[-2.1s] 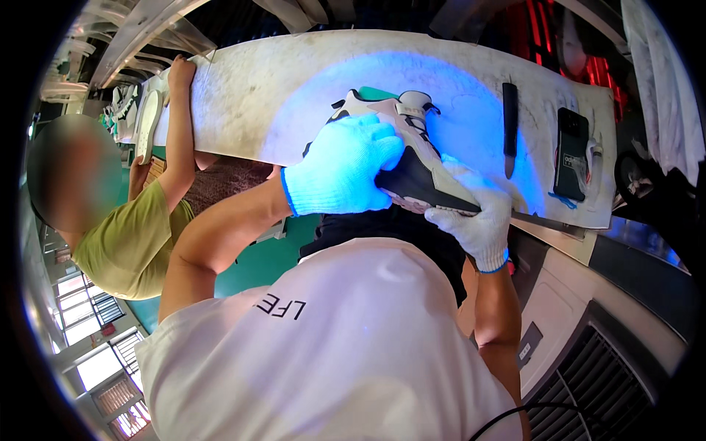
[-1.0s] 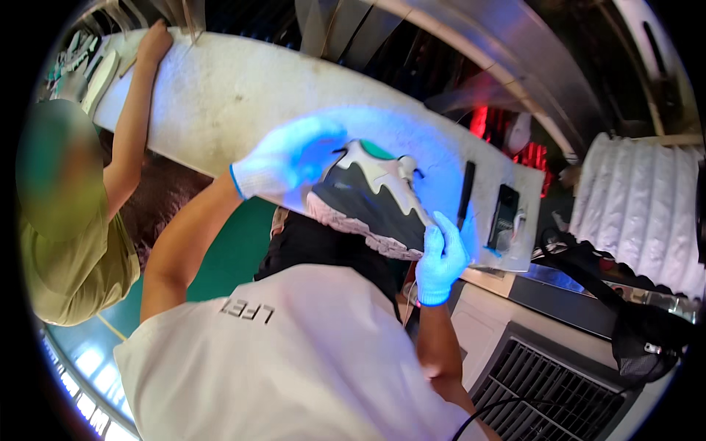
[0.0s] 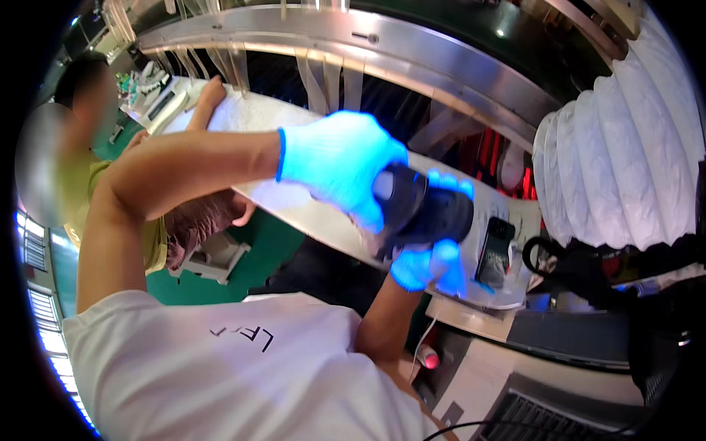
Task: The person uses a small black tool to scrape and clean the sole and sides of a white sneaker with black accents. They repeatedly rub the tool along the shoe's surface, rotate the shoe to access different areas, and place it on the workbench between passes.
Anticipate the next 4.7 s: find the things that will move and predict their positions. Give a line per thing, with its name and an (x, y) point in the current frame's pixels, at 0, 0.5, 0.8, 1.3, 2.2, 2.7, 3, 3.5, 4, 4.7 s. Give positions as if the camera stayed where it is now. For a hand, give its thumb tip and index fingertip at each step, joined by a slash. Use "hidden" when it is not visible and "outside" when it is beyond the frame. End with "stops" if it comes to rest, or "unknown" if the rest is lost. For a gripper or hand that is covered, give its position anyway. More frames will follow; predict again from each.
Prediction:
white sneaker with black and pink sole: (421, 212) (404, 235) (399, 244) (404, 227) (443, 241) (392, 269) (389, 271) (381, 268) (314, 232) (314, 225)
black-handled scraping knife: (445, 216) (445, 216) (445, 216) (445, 216) (445, 216) (445, 216) (445, 216) (445, 216) (445, 216) (400, 214)
left hand: (372, 227)/(384, 179) (356, 250)/(386, 193) (359, 248)/(381, 203) (364, 242)/(387, 191) (391, 254)/(410, 227) (370, 305)/(390, 252) (363, 313)/(374, 283) (365, 315)/(372, 297) (294, 288)/(297, 191) (274, 268)/(299, 187)
right hand: (447, 261)/(457, 178) (407, 285)/(451, 205) (410, 249)/(443, 216) (393, 269)/(436, 193) (454, 245)/(472, 208) (435, 308)/(454, 248) (428, 323)/(442, 271) (412, 324)/(436, 287) (429, 227)/(465, 213) (394, 197)/(399, 195)

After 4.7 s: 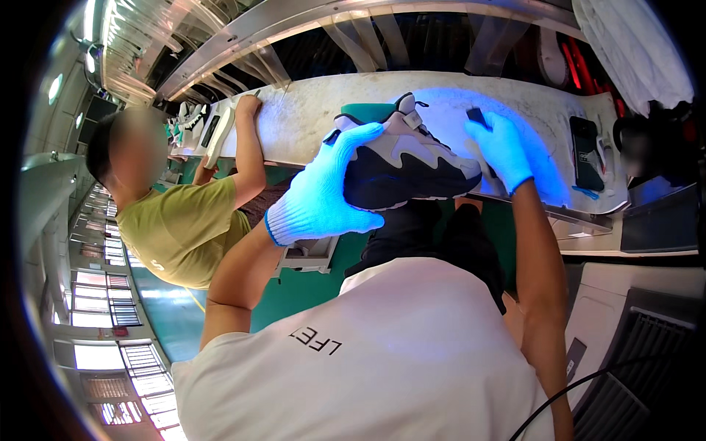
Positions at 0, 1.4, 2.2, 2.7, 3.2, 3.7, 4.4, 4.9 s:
white sneaker with black and pink sole: (406, 160) (394, 155) (385, 161) (382, 164) (379, 155) (402, 153) (429, 153) (438, 154)
black-handled scraping knife: (485, 135) (471, 131) (462, 135) (446, 151) (437, 133) (523, 153) (507, 169) (511, 146)
left hand: (375, 219)/(379, 126) (389, 226)/(389, 126) (382, 198)/(373, 135) (375, 202)/(361, 131) (385, 190)/(364, 127) (371, 166)/(367, 121) (375, 181)/(380, 141) (432, 197)/(439, 107)
right hand: (473, 121)/(477, 119) (510, 103)/(478, 115) (486, 110)/(460, 118) (474, 114)/(453, 119) (437, 94)/(433, 112) (516, 117)/(514, 126) (472, 120)/(475, 119) (493, 103)/(490, 112)

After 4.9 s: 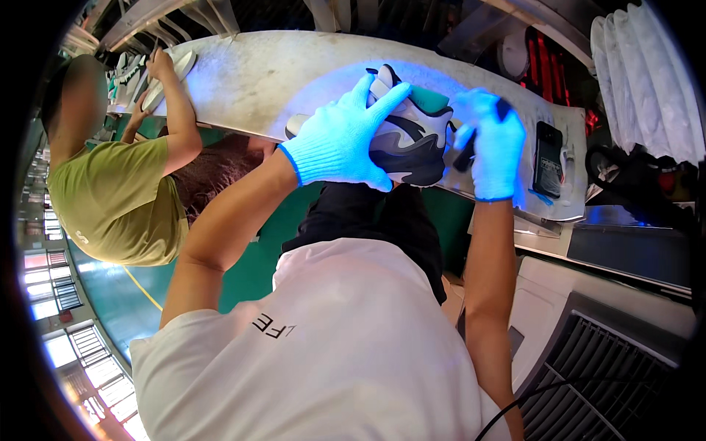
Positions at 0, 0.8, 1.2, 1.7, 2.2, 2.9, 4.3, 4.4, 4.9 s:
white sneaker with black and pink sole: (395, 135) (387, 124) (396, 132) (389, 139) (390, 144) (386, 153) (396, 140) (389, 152) (362, 182)
black-handled scraping knife: (477, 139) (410, 90) (455, 124) (458, 143) (469, 162) (444, 193) (487, 139) (488, 144) (448, 175)
left hand: (381, 180)/(407, 83) (396, 173)/(409, 83) (396, 175)/(408, 85) (395, 180)/(399, 93) (390, 193)/(395, 101) (382, 200)/(389, 124) (375, 175)/(406, 125) (375, 180)/(393, 146) (344, 201)/(337, 176)
right hand: (469, 91)/(462, 99) (443, 42)/(423, 66) (507, 74)/(478, 81) (509, 97)/(480, 114) (514, 119)/(497, 136) (468, 134)/(458, 144) (482, 101)/(482, 116) (485, 104)/(484, 117) (447, 137)/(435, 143)

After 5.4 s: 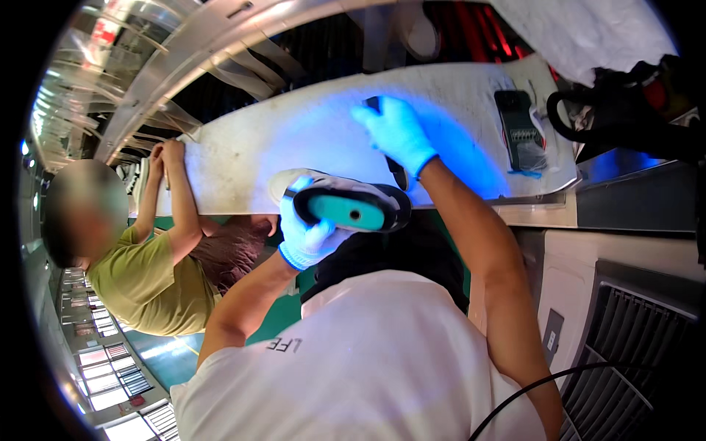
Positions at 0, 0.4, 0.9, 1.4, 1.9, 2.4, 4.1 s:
white sneaker with black and pink sole: (342, 202) (366, 143) (372, 119) (366, 118) (372, 165) hidden hidden
black-handled scraping knife: (387, 146) (457, 168) (437, 170) (446, 160) (468, 138) stops
left hand: (349, 227)/(337, 195) (356, 184)/(355, 109) (353, 155)/(346, 104) (353, 155)/(344, 104) (346, 187)/(323, 136) (335, 182)/(313, 152) (341, 127)/(330, 113)
right hand: (358, 116)/(370, 120) (452, 126)/(448, 133) (413, 157)/(422, 156) (424, 141)/(437, 138) (395, 188)/(400, 147) unknown

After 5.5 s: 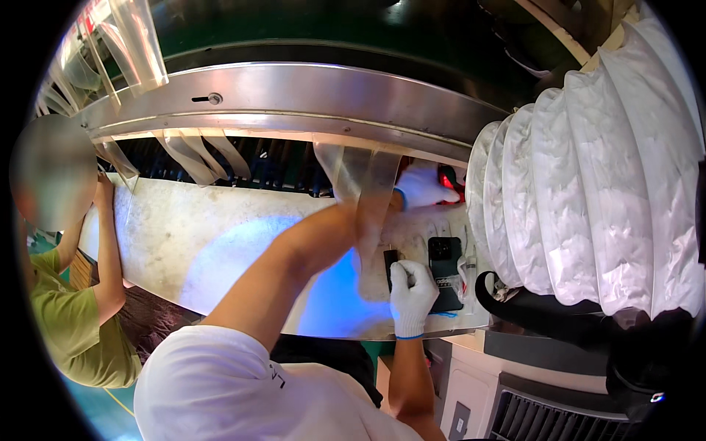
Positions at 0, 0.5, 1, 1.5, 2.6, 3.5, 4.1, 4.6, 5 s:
white sneaker upper on green last: hidden hidden (347, 195) (223, 267) (223, 267) (223, 267) (223, 267) (223, 267) (273, 291)
loose black sole with pink tread: hidden hidden hidden hidden hidden (350, 261) (357, 264) (346, 285) (342, 292)
left hand: (450, 195)/(443, 177) (413, 207)/(408, 199) (323, 193)/(335, 186) (201, 275)/(211, 261) (521, 74)/(511, 66) (340, 325)/(326, 278) (314, 318)/(317, 297) (276, 360)/(271, 339) (290, 324)/(259, 269)
right hand: (397, 266)/(402, 263) (399, 273)/(402, 271) (400, 260)/(404, 258) (401, 254)/(404, 251) (395, 263)/(406, 259) (381, 272)/(391, 241) (391, 274)/(399, 247) (362, 311)/(379, 287) (328, 364)/(329, 346)

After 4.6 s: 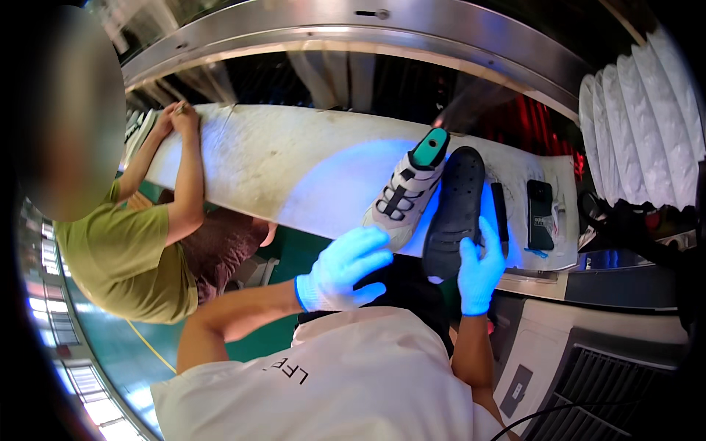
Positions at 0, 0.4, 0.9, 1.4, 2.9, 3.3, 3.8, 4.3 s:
white sneaker upper on green last: (406, 193) (397, 201) (386, 211) (442, 230) (417, 265) (417, 271) (428, 269) (428, 257)
loose black sole with pink tread: (453, 215) (451, 219) (445, 223) (455, 302) (439, 324) (421, 326) (425, 337) (398, 316)
left hand: (379, 282)/(387, 250) (403, 241)/(383, 181) (363, 262)/(376, 242) (441, 253)/(436, 200) (428, 336)/(396, 324) (406, 340)/(413, 294) (404, 329)/(411, 293) (397, 339)/(410, 287)
right hand: (466, 241)/(483, 219) (425, 294)/(433, 272) (437, 280)/(449, 262) (448, 316)/(476, 287) (425, 324)/(451, 326) (401, 328)/(446, 307) (386, 338)/(428, 298) (378, 321)/(428, 274)

